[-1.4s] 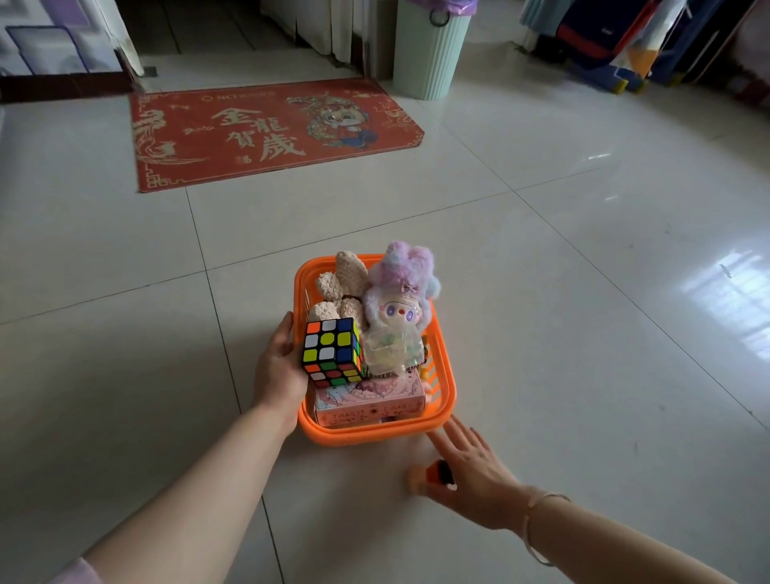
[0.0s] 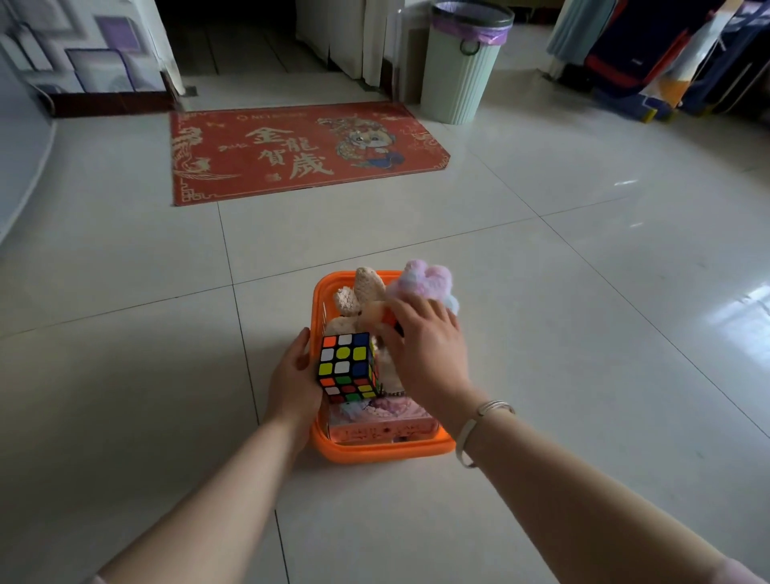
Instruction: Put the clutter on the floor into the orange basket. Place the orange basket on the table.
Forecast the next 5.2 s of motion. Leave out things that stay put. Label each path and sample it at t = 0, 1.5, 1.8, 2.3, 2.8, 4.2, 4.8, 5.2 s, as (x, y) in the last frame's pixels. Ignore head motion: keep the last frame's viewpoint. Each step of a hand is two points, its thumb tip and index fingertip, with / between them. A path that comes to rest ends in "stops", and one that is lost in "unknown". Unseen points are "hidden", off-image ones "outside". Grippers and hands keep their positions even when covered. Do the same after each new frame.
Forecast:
orange plastic basket: (383, 371) (391, 342) (392, 338) (389, 340) (388, 340) hidden hidden hidden
small red and black doll figure: (380, 317) (392, 298) (394, 298) (390, 301) (391, 302) hidden hidden hidden
left hand: (321, 345)/(318, 324) (301, 295)/(276, 284) (307, 306)/(310, 285) (295, 320)/(305, 299) (306, 289)/(292, 277) unknown
right hand: (382, 320)/(388, 295) (450, 310)/(467, 275) (444, 312)/(472, 279) (432, 327)/(453, 287) (458, 305)/(482, 285) unknown

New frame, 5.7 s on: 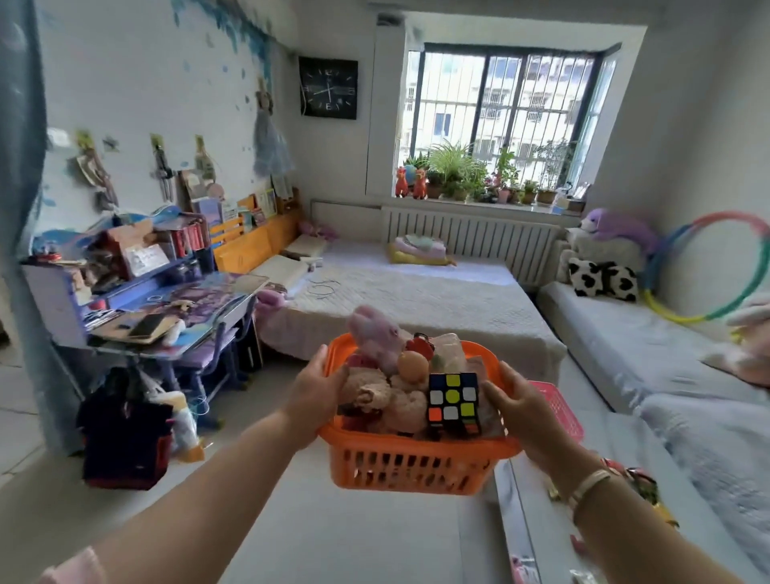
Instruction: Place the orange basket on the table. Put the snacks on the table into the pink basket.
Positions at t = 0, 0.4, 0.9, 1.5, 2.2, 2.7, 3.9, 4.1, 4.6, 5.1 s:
orange plastic basket: (417, 419) (462, 341) (530, 318) (637, 332) (658, 409) (646, 428) (641, 420) stops
small red and black doll figure: (416, 359) (468, 300) (544, 286) (654, 309) (675, 395) (658, 415) (657, 405) stops
pink plastic basket: (556, 412) (556, 412) (556, 412) (556, 412) (556, 412) (556, 412) (556, 412) (556, 412) (556, 412) (539, 387)
left hand: (361, 355)/(357, 353) (423, 298)/(428, 294) (508, 280)/(510, 275) (621, 299)/(623, 296) (656, 376)/(660, 375) (637, 399)/(643, 394) (629, 391)/(637, 382) (611, 389)/(617, 381) (564, 387)/(569, 381) (535, 386)/(541, 385)
right hand: (482, 380)/(476, 367) (511, 319)/(513, 309) (572, 300)/(579, 301) (678, 319)/(690, 322) (688, 414)/(707, 418) (670, 434)/(692, 437) (665, 432)/(690, 441) (646, 429)/(670, 437) (585, 423)/(606, 440) (551, 436)/(575, 433)

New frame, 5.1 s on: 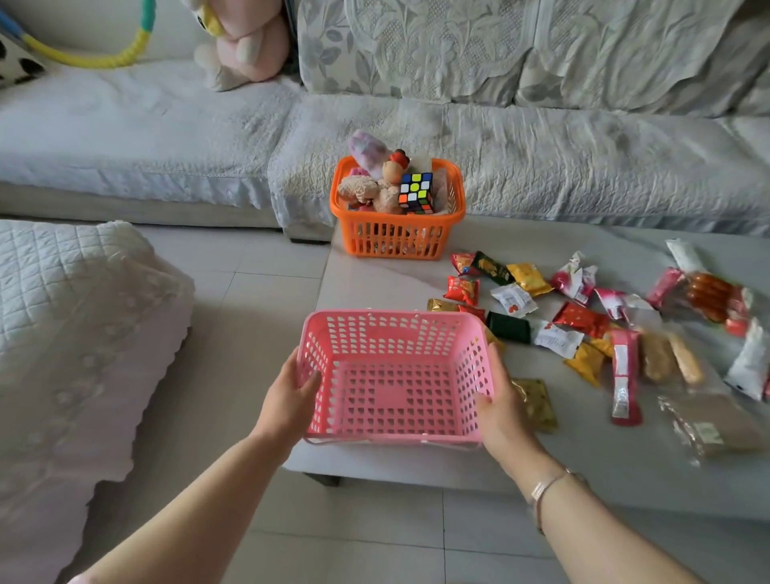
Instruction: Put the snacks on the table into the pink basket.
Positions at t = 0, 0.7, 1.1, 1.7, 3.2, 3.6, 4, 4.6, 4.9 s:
pink plastic basket: (395, 378) (533, 317) (633, 313) (562, 322) (606, 344) (662, 360) (627, 346) (630, 347) (635, 346)
wrapped brown bread slice: (712, 425) (712, 425) (712, 425) (712, 425) outside (742, 371) (758, 366) (759, 369) outside
left hand: (323, 364)/(320, 347) (488, 294)/(484, 277) (603, 284)/(601, 267) (564, 302)/(564, 288) (607, 324)/(608, 307) (673, 340)/(665, 312) (650, 326)/(651, 314) (648, 324)/(648, 311) (656, 321)/(652, 304)
right hand: (480, 391)/(486, 337) (691, 355)/(704, 288) outside (751, 407)/outside outside (721, 339)/(764, 318) outside outside outside

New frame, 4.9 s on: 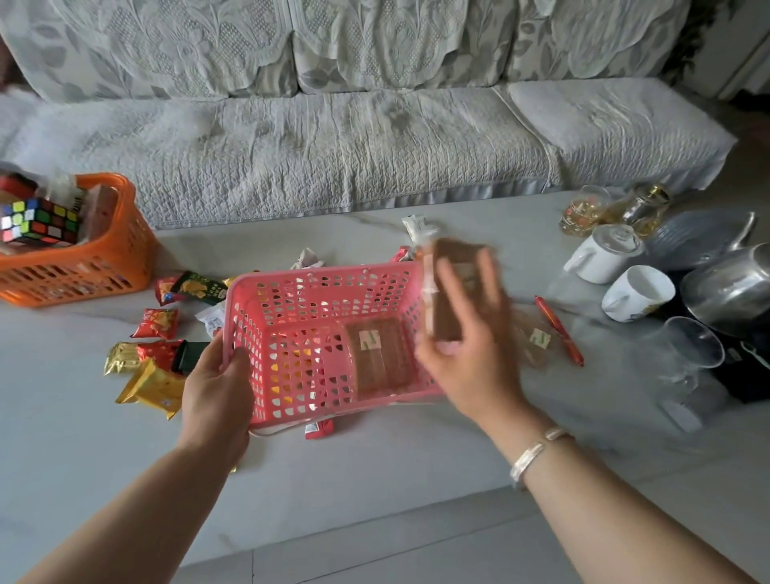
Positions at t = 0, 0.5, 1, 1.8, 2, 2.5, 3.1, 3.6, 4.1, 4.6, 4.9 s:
pink plastic basket: (337, 344) (351, 340) (346, 321) (345, 320) (350, 304) (330, 260) (298, 242) (295, 246) (287, 253) (315, 255) (317, 270)
wrapped brown bread slice: (455, 289) (394, 340) (391, 323) (390, 324) (390, 308) hidden hidden hidden hidden hidden hidden
wrapped brown bread slice: (531, 337) (531, 337) (507, 331) (512, 276) (447, 225) (368, 247) (339, 234) (334, 234) (328, 242) (362, 236) (357, 255)
pack of mini sausages: (441, 266) (441, 266) (441, 266) (441, 266) (441, 266) (441, 266) (428, 257) (426, 269) (440, 255) (289, 221) (273, 273)
left hand: (246, 338)/(247, 318) (266, 331)/(262, 312) (262, 318)/(260, 300) (263, 315)/(255, 299) (264, 295)/(263, 279) (246, 244)/(248, 228) (227, 236)/(226, 217) (217, 238)/(217, 223) (205, 242)/(202, 224) (230, 244)/(232, 231) (234, 261)/(238, 251)
right hand: (422, 331)/(443, 261) (384, 335)/(384, 281) (499, 356)/(507, 304) (506, 304)/(514, 259) (433, 249)/(454, 204) (325, 267)/(351, 245) (395, 274)/(431, 240) (398, 286)/(430, 251) (440, 284)/(446, 243) (299, 242)/(279, 195) (245, 287)/(259, 258)

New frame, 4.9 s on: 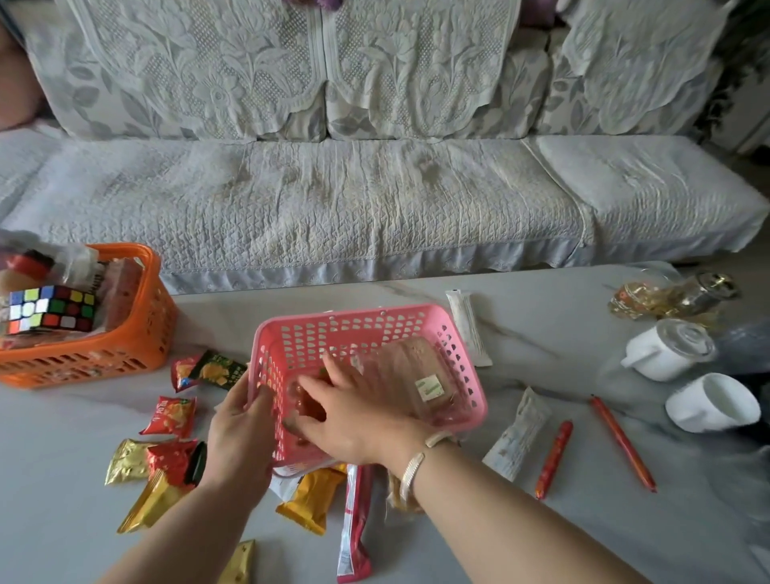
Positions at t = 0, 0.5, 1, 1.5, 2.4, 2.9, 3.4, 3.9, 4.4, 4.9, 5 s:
pink plastic basket: (365, 383) (373, 368) (372, 369) (381, 368) (378, 348) (367, 348) (370, 357) (389, 364) (327, 353) (317, 351) (317, 350)
wrapped brown bread slice: (416, 377) (427, 368) (425, 366) (436, 366) (422, 346) (407, 341) (414, 349) (446, 350) (382, 338) (368, 338) (368, 338)
pack of mini sausages: (319, 395) (350, 387) (355, 385) (358, 384) (349, 367) (339, 369) (341, 377) (346, 395) (298, 388) (291, 386) (291, 387)
long white snack packet: (517, 436) (517, 436) (537, 409) (517, 282) (361, 325) (347, 327) (352, 336) (392, 326) (308, 324) (299, 320) (299, 321)
long white snack packet: (468, 326) (468, 326) (468, 326) (468, 326) (468, 326) (461, 309) (490, 292) (323, 350) (307, 358) (297, 358) (298, 359)
left hand: (272, 374)/(276, 358) (293, 360)/(293, 344) (295, 356)/(294, 336) (297, 354)/(297, 339) (295, 351)/(275, 311) (289, 364)/(272, 316) (285, 376)/(281, 322) (283, 381)/(283, 320) (229, 373)/(220, 322) stops
right hand: (286, 416)/(300, 367) (496, 406)/(514, 374) (503, 480)/(512, 442) (494, 343)/(489, 287) (489, 338)/(482, 305) (461, 348)/(449, 323) (506, 333)/(503, 293) (392, 352)/(346, 347) (467, 331)/(466, 302) (429, 371)/(425, 351) (444, 368)/(435, 343)

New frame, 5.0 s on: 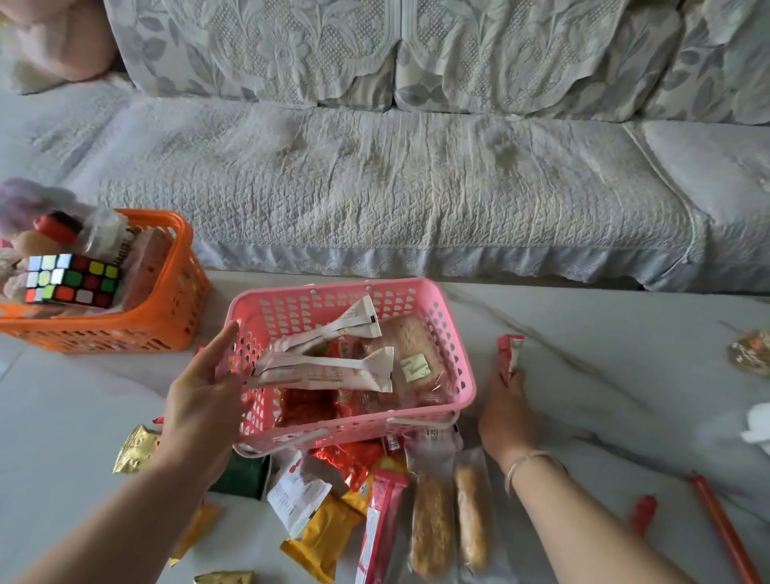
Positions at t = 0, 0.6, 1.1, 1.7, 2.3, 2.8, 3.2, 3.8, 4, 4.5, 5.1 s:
pink plastic basket: (349, 364) (361, 397) (301, 427) (239, 404) (179, 479) (135, 544) (197, 508) (249, 462) (253, 458) (252, 459) (231, 502)
wrapped brown bread slice: (411, 358) (434, 398) (379, 393) (318, 387) (275, 450) (243, 498) (294, 481) (331, 444) (337, 441) (336, 442) (313, 495)
pack of mini sausages: (313, 406) (313, 438) (254, 484) (200, 461) (131, 542) hidden hidden hidden hidden hidden hidden
long white snack packet: (331, 330) (339, 354) (249, 389) (210, 369) (147, 440) (78, 502) (148, 465) (217, 428) (229, 425) (230, 423) (193, 461)
long white snack packet: (325, 372) (328, 407) (231, 462) (210, 429) (146, 514) outside outside (212, 512) (224, 504) (222, 507) hidden
long pink snack packet: (509, 358) (490, 288) (224, 429) (221, 388) (163, 457) (103, 521) (166, 492) (228, 449) (239, 445) (238, 446) (206, 488)
long pink snack packet: (380, 527) (380, 527) (380, 527) (380, 527) (396, 497) (409, 409) (263, 514) (300, 479) (302, 477) (300, 479) hidden
pale snack stick in clear wrapper: (472, 515) (472, 515) (472, 515) (472, 515) (472, 515) (472, 515) (472, 515) (470, 501) (472, 498) (530, 460) outside
left hand: (243, 379)/(237, 321) (239, 402)/(238, 334) (174, 422)/(159, 361) (112, 439)/(99, 369) (28, 533)/(11, 448) outside (26, 566)/(5, 477) (111, 485)/(96, 424) (125, 489)/(112, 426) (134, 476)/(120, 421) (111, 498)/(73, 452)
right hand: (496, 401)/(490, 366) (506, 359)/(493, 313) (290, 410)/(264, 361) (400, 448)/(435, 399) (376, 575)/(387, 502) (405, 563)/(368, 467) outside (463, 513)/(472, 464) (464, 520)/(467, 467) (541, 514)/(537, 437) outside/(119, 565)

